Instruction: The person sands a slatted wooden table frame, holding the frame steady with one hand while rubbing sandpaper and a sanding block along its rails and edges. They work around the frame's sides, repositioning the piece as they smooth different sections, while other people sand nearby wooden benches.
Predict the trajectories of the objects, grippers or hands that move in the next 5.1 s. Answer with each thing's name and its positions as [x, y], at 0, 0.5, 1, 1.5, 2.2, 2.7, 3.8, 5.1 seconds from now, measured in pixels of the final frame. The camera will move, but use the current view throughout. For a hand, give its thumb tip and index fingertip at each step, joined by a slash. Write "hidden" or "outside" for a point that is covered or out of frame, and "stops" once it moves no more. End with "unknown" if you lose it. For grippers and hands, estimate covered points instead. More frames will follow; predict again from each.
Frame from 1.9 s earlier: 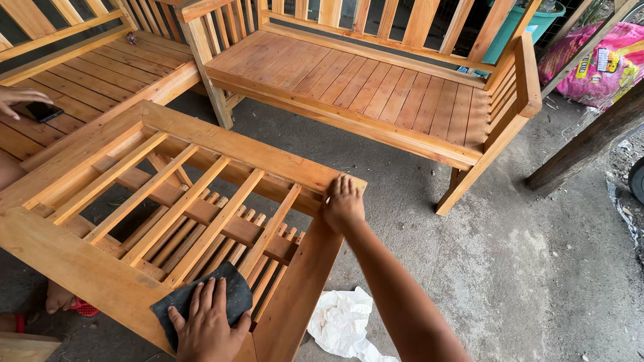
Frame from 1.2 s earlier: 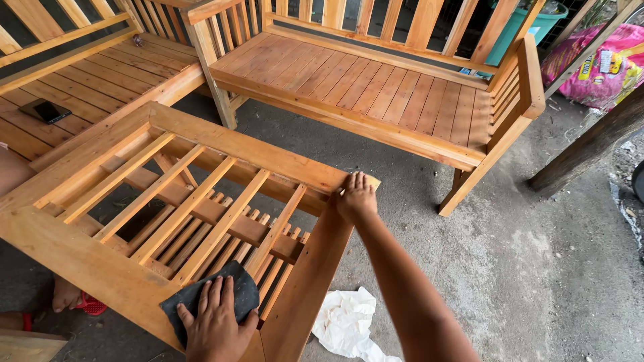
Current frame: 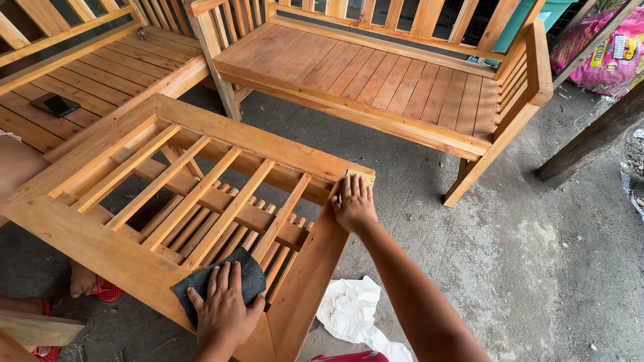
yellow sandpaper piece: [358, 181] [358, 180] [365, 179] [361, 180] [365, 187] [359, 201] [369, 179] [361, 190]
right hand: [334, 199]/[349, 179] [331, 199]/[363, 172] [343, 190]/[361, 171] [359, 200]/[360, 192] [342, 184]/[345, 168] [340, 207]/[341, 186] [344, 182]/[347, 168] [340, 195]/[343, 177]

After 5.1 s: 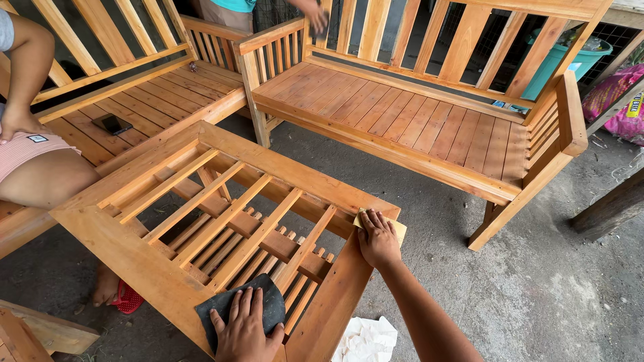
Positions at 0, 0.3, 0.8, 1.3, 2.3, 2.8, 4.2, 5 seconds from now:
yellow sandpaper piece: [382, 225] [382, 225] [391, 210] [391, 211] [390, 212] [386, 211] [389, 216] [328, 309]
dark gray sandpaper sheet: [240, 313] [240, 312] [240, 312] [239, 311] [243, 310] [242, 309] [240, 309] [245, 298]
left hand: [277, 325]/[254, 291] [277, 325]/[255, 290] [275, 328]/[253, 292] [276, 329]/[256, 292] [279, 328]/[258, 291] [278, 327]/[256, 289] [279, 323]/[254, 288] [268, 299]/[258, 280]
right hand: [361, 228]/[365, 210] [361, 229]/[364, 210] [370, 205]/[373, 189] [370, 208]/[373, 191] [367, 209]/[373, 191] [360, 208]/[365, 191] [367, 209]/[372, 190] [318, 329]/[318, 297]

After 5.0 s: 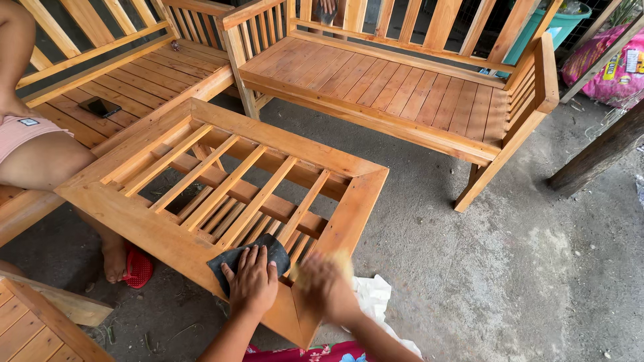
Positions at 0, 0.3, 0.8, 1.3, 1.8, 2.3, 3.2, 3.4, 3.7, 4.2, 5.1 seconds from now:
yellow sandpaper piece: [327, 267] [353, 233] [336, 259] [351, 244] [346, 256] [321, 292] [308, 312] [346, 261] [311, 304] [327, 280] [355, 216]
left hand: [270, 263]/[260, 247] [266, 264]/[254, 247] [272, 255]/[238, 243] [270, 256]/[238, 243] [270, 256]/[237, 243] [268, 255]/[235, 242] [270, 255]/[237, 241] [269, 254]/[236, 240] [270, 255]/[237, 241] [269, 259]/[235, 244] [268, 260]/[234, 246]
right hand: [318, 286]/[317, 258] [331, 241]/[331, 220] [310, 278]/[308, 245] [318, 251]/[328, 221] [317, 268]/[319, 234] [301, 311]/[297, 280] [299, 320]/[292, 288] [317, 270]/[316, 243] [307, 311]/[299, 282] [309, 296]/[298, 278] [338, 220]/[342, 201]

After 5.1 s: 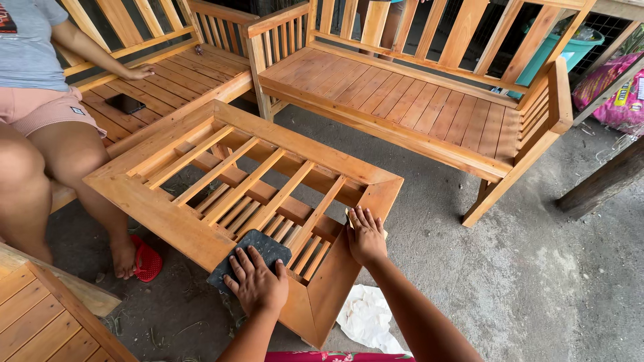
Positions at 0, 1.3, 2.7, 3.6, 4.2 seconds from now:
yellow sandpaper piece: [365, 224] [357, 241] [357, 239] [323, 301] [372, 231]
left hand: [278, 262]/[246, 246] [277, 260]/[245, 245] [276, 261]/[245, 246] [272, 267]/[240, 249] [270, 272]/[237, 254]
right hand: [349, 226]/[353, 208] [335, 244]/[334, 225] [338, 247]/[336, 223] [309, 335]/[305, 296] [349, 230]/[349, 210]

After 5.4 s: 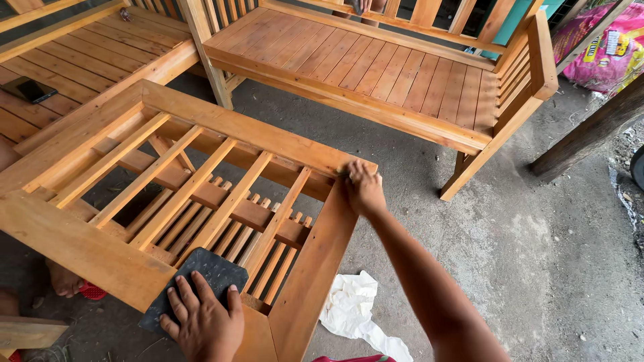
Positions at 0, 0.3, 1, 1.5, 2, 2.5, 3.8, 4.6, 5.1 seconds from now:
yellow sandpaper piece: [358, 171] [359, 164] [320, 301] [364, 162] [293, 345] [294, 319] [303, 323] [299, 301] [296, 317]
dark gray sandpaper sheet: [195, 292] [195, 290] [193, 287] [192, 287] [198, 280] [206, 272] [213, 269] stops
left hand: [231, 289]/[190, 274] [231, 287]/[189, 272] [229, 283]/[187, 267] [230, 284]/[188, 269] [234, 275]/[193, 259] [239, 268]/[200, 252] [244, 262]/[205, 247] stops
right hand: [342, 182]/[347, 163] [349, 167]/[356, 148] [308, 322]/[306, 297] [356, 167]/[359, 154] outside/[281, 332] [309, 327]/[289, 303] [290, 347]/[277, 315] [286, 326]/[275, 298] [279, 351]/[267, 318]

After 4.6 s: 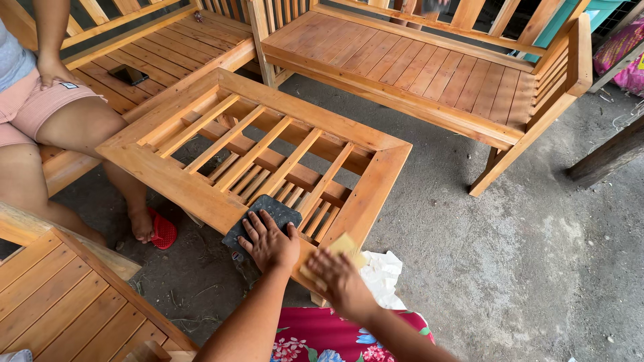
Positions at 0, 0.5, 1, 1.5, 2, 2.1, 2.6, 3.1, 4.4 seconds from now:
yellow sandpaper piece: [333, 261] [332, 270] [332, 267] [344, 245] [357, 231] [369, 216] [363, 217] [359, 224] [366, 221]
right hand: [320, 280]/[313, 257] [315, 295]/[307, 268] [328, 289]/[307, 267] [330, 269]/[322, 247] [347, 250]/[337, 240] [349, 232]/[345, 212] [343, 238]/[340, 225] [341, 246]/[332, 232] [353, 237]/[341, 223]

